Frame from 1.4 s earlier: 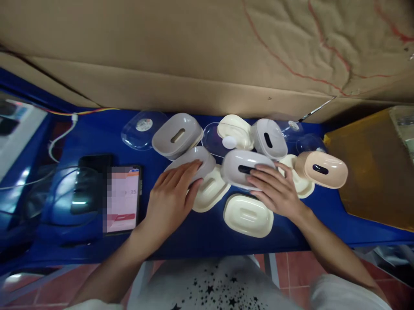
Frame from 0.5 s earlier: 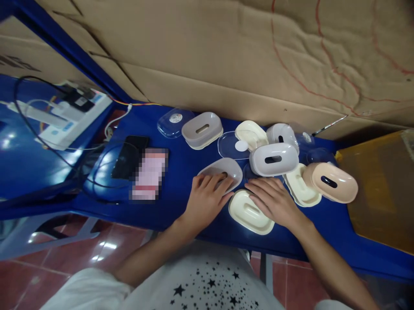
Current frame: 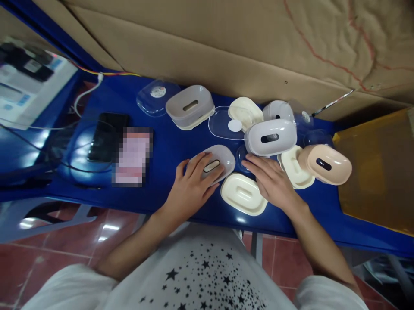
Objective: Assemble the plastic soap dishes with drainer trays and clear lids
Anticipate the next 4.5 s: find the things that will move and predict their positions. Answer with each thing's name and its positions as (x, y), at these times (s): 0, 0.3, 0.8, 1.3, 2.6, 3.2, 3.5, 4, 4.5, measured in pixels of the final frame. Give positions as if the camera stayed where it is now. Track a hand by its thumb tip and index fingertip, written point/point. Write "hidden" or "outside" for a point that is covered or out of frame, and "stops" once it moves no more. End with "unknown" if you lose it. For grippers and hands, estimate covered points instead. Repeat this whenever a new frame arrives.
gray slotted drainer tray: (212, 165) (208, 163) (199, 167) (195, 168) (209, 173) (196, 167) (184, 169) (177, 145) (176, 133)
gray slotted drainer tray: (190, 106) (190, 106) (190, 106) (190, 106) (190, 106) (190, 106) (186, 110) (224, 132) (216, 162)
clear lid with sticker: (227, 123) (227, 123) (221, 122) (199, 163) (210, 170) (198, 164) (186, 166) (178, 142) (176, 129)
left hand: (214, 181)/(223, 168) (205, 181)/(214, 164) (191, 181)/(182, 150) (182, 165)/(181, 153) (204, 190)/(202, 155) (188, 181)/(189, 161) (175, 182)/(176, 163) (173, 159)/(168, 138) (209, 181)/(197, 147)
right hand: (258, 175)/(240, 162) (250, 177)/(232, 166) (228, 137)/(219, 139) (206, 173)/(192, 143) (225, 184)/(208, 163) (216, 169)/(198, 137) (201, 121)/(180, 102) (223, 150)/(219, 137) (217, 182)/(212, 166)

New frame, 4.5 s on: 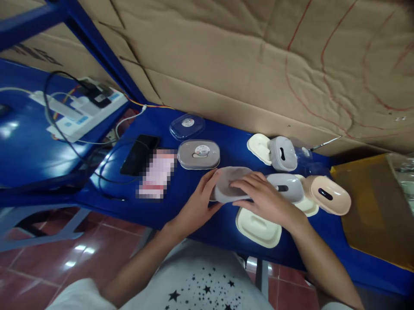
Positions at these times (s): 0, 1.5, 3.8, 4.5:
gray slotted drainer tray: (232, 183) (214, 193) (223, 189) (223, 189)
cream soap dish base: (258, 226) (258, 226) (260, 224) (283, 218)
clear lid with sticker: (187, 127) (187, 127) (189, 125) (224, 186)
left hand: (223, 200)/(220, 170) (161, 195)/(157, 178) (190, 137)/(186, 119) (216, 205)/(227, 184)
right hand: (233, 202)/(229, 187) (213, 213)/(202, 192) (247, 242)/(237, 229) (246, 218)/(250, 197)

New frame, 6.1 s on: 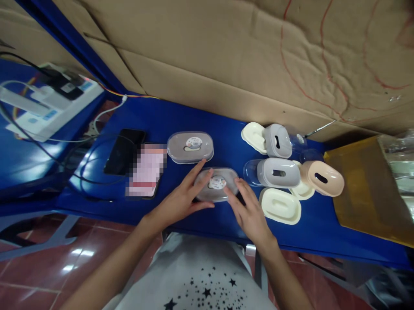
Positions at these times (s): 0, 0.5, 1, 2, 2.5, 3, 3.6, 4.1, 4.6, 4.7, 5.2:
gray slotted drainer tray: (216, 185) (208, 175) (195, 136) stops
light gray slotted drainer tray: (279, 173) (279, 173) (279, 173) (224, 203) (222, 202) (229, 201) (232, 197) (227, 174) (217, 158) stops
light gray slotted drainer tray: (278, 141) (278, 141) (278, 141) (278, 141) (278, 141) (278, 141) (278, 141) (272, 145) (261, 199) (266, 198) (290, 204)
cream soap dish base: (280, 206) (280, 206) (243, 213) (220, 213) hidden hidden hidden hidden hidden hidden hidden
cream soap dish base: (255, 137) (255, 137) (255, 137) (255, 137) (255, 137) (255, 137) (255, 137) (255, 137) (255, 137) (255, 137) (273, 205)
clear lid with sticker: (217, 183) (208, 172) (195, 132) stops
clear lid with sticker: (255, 171) (255, 171) (255, 171) (255, 171) (259, 182) (229, 199) (233, 194) (227, 171) (218, 155) stops
left hand: (212, 204)/(214, 172) (205, 188)/(211, 165) (246, 229)/(252, 214) (213, 221)/(222, 199) (215, 216)/(218, 190) (223, 218)/(227, 188) (227, 212)/(231, 187) (224, 188)/(229, 174) (225, 182)/(239, 172) (237, 179)/(248, 169) (254, 212)/(271, 201)
right hand: (236, 203)/(225, 190) (242, 210)/(241, 192) (276, 214)/(272, 197) (226, 225)/(212, 218) (263, 195)/(264, 178) (234, 218)/(224, 207) (241, 214)/(237, 199) (268, 161)/(269, 152) (269, 222)/(264, 210) (269, 219)/(268, 206) (296, 226)/(296, 215)

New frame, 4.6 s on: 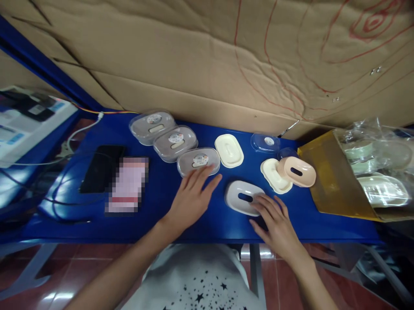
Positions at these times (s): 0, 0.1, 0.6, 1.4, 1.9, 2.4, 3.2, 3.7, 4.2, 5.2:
light gray slotted drainer tray: (245, 197) (250, 195) (271, 198) (218, 206) (222, 201) (207, 209) (215, 205) (238, 196) (235, 155) (235, 155)
peach slotted drainer tray: (298, 171) (298, 171) (298, 171) (298, 171) (298, 171) (298, 171) (298, 171) (298, 171) (298, 171) (230, 202)
cream soap dish base: (229, 150) (229, 150) (251, 200) hidden hidden hidden hidden hidden hidden hidden
cream soap dish base: (276, 176) (276, 176) (276, 176) (276, 176) (276, 176) (276, 176) (276, 176) (276, 176) (282, 184) (209, 203)
clear lid with sticker: (265, 142) (265, 142) (265, 142) (265, 142) (265, 142) (238, 176) (210, 204) (237, 193) (237, 152) (237, 152)
left hand: (207, 185)/(220, 174) (219, 181)/(229, 170) (239, 210)/(253, 198) (206, 221)/(218, 210) (212, 214)/(219, 200) (194, 227)/(201, 204) (205, 222)/(209, 190) (215, 227)/(219, 192) (215, 222)/(223, 203) (214, 220)/(217, 196)
right hand: (253, 218)/(249, 207) (253, 214)/(251, 203) (277, 218)/(277, 207) (235, 220)/(225, 209) (279, 170)/(284, 153) (241, 190)/(243, 172) (222, 225)/(214, 217) (240, 210)/(234, 200) (277, 183)/(282, 170) (239, 223)/(227, 214)

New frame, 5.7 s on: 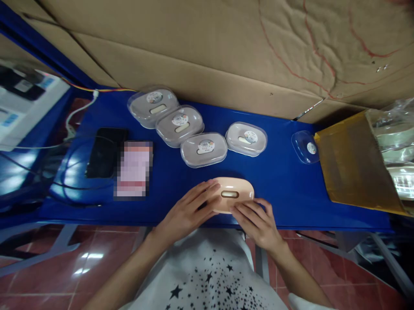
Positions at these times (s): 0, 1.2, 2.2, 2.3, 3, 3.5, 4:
peach slotted drainer tray: (230, 195) (228, 198) (228, 195) (227, 195) (228, 194) (228, 194) (240, 187)
clear lid with sticker: (306, 147) (306, 147) (306, 147) (306, 147) (277, 173) (230, 193) (242, 187)
left hand: (213, 210)/(222, 201) (211, 214)/(217, 217) (210, 207)/(216, 210) (210, 207)/(217, 211) (210, 213)/(220, 208) (209, 206)/(223, 201) (206, 196)/(213, 184)
right hand: (242, 215)/(226, 211) (242, 217)/(234, 212) (242, 212)/(235, 210) (239, 214)/(232, 212) (280, 192)/(285, 180) (244, 214)/(238, 206) (255, 206)/(252, 198)

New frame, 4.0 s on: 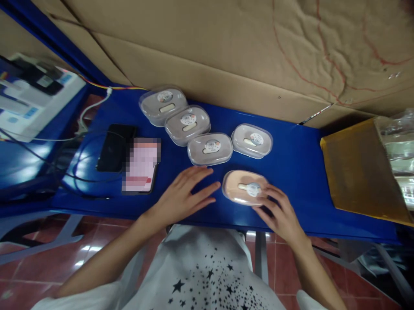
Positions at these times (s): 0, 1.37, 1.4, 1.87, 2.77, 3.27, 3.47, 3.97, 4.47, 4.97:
gray slotted drainer tray: (164, 107) (164, 107) (164, 107) (164, 107) (164, 107) (164, 107) (164, 107) (164, 107) (180, 112) (196, 107)
gray slotted drainer tray: (188, 126) (188, 126) (188, 126) (188, 126) (209, 132) (212, 131) (214, 127) (223, 119) (217, 130) (217, 130)
light gray slotted drainer tray: (252, 141) (252, 141) (252, 141) (252, 141) (252, 141) (252, 141) (252, 141) (263, 135) (263, 139) (269, 141)
peach slotted drainer tray: (245, 188) (311, 147) (311, 147) (311, 147) (311, 147) (295, 161) (297, 162) (312, 133) stops
clear lid with sticker: (188, 121) (208, 122) (210, 121) (227, 108) stops
clear lid with sticker: (211, 147) (228, 156) (227, 156) (248, 130) (247, 157) stops
clear lid with sticker: (247, 188) (316, 144) (316, 144) (316, 144) (308, 154) (329, 155) stops
left hand: (210, 195)/(218, 184) (208, 116)/(210, 99) (205, 114)/(208, 97) (181, 105)/(176, 92) (200, 140)/(201, 130) (216, 142)/(212, 136) (215, 141)/(215, 138) (208, 122)/(210, 117) (192, 131)/(193, 117) (190, 117)/(189, 104)
right hand: (258, 208)/(255, 199) (235, 162)/(228, 140) (230, 170)/(222, 145) (262, 131)/(258, 119) (312, 153)/(307, 146) (283, 166)/(287, 160) (293, 167)/(294, 162) (267, 145)/(266, 136) (256, 144)/(260, 141) (260, 146)/(262, 145)

